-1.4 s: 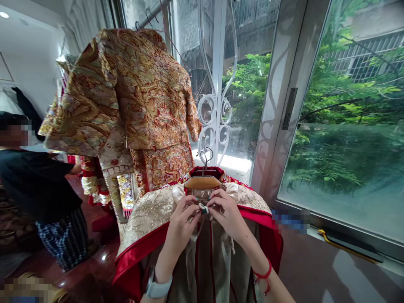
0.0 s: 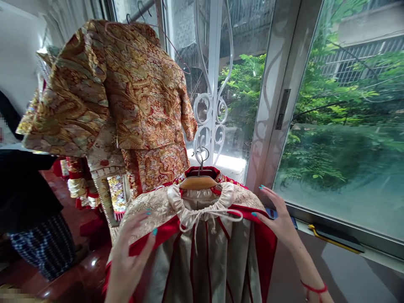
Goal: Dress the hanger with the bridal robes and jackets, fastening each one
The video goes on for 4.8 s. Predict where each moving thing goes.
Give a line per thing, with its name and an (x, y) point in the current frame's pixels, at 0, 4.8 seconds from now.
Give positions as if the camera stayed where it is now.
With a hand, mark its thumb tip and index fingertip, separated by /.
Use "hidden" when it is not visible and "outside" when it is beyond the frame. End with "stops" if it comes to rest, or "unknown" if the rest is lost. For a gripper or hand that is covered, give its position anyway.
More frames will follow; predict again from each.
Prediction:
left hand: (153, 230)/(150, 216) (180, 248)/(181, 246)
right hand: (254, 210)/(257, 191) outside

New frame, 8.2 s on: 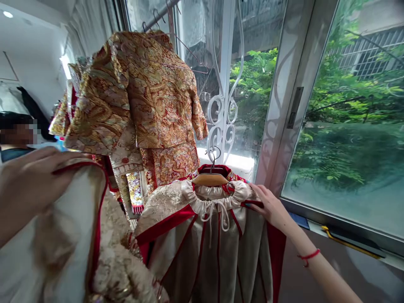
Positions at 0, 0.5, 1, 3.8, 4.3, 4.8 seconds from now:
gold sequined bridal jacket with red trim: hidden (94, 227) (127, 247) hidden hidden (172, 228)

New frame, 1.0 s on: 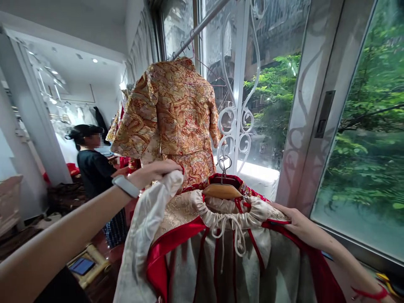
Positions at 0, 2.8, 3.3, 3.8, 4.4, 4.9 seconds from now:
gold sequined bridal jacket with red trim: (144, 236) hidden hidden (182, 228) (183, 220) (181, 211)

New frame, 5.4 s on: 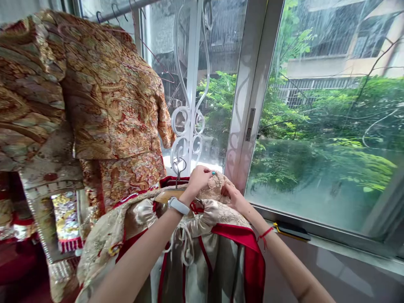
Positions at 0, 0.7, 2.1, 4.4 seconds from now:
gold sequined bridal jacket with red trim: (114, 240) (210, 190) (224, 196) (224, 222)
left hand: (215, 174)/(213, 178) (208, 172)/(210, 174) (219, 203)/(229, 190) (221, 236)/(223, 221)

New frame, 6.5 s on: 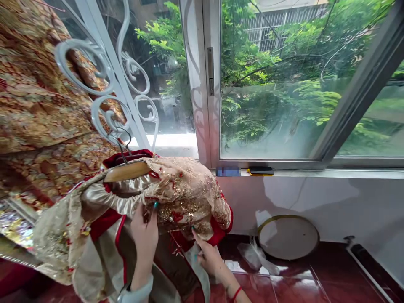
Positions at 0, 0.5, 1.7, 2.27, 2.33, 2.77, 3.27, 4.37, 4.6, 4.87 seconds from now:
gold sequined bridal jacket with red trim: (183, 198) (184, 205) (189, 207) (193, 192) (190, 188) (156, 190) (160, 208) (163, 212) (159, 213) (163, 218)
left hand: (157, 206)/(155, 202) (188, 248)/(179, 235) (171, 259)/(170, 246) (59, 259)/(56, 245) (54, 257)/(55, 242) (26, 210)/(26, 223) (95, 224)/(98, 224) unknown
right hand: (202, 261)/(193, 233) (205, 193)/(206, 175) (212, 213)/(217, 200) (187, 209)/(177, 198) (191, 204)/(182, 193) (187, 172)/(180, 168) (156, 203)/(153, 200) (202, 167)/(204, 169) (198, 167)/(203, 169) (209, 180)/(209, 180)

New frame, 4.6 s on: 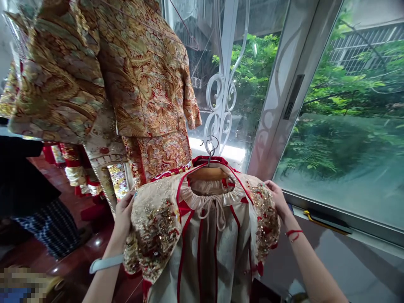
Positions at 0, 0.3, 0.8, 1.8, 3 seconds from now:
gold sequined bridal jacket with red trim: (205, 215) (208, 221) (203, 225) (203, 238) (206, 227)
left hand: (141, 198)/(139, 199) (138, 205)/(140, 204) (128, 218)/(128, 220) (205, 292)/(210, 268) (157, 300)/(159, 295)
right hand: (261, 186)/(264, 190) (271, 206)/(267, 204) (267, 212)/(264, 210) unknown

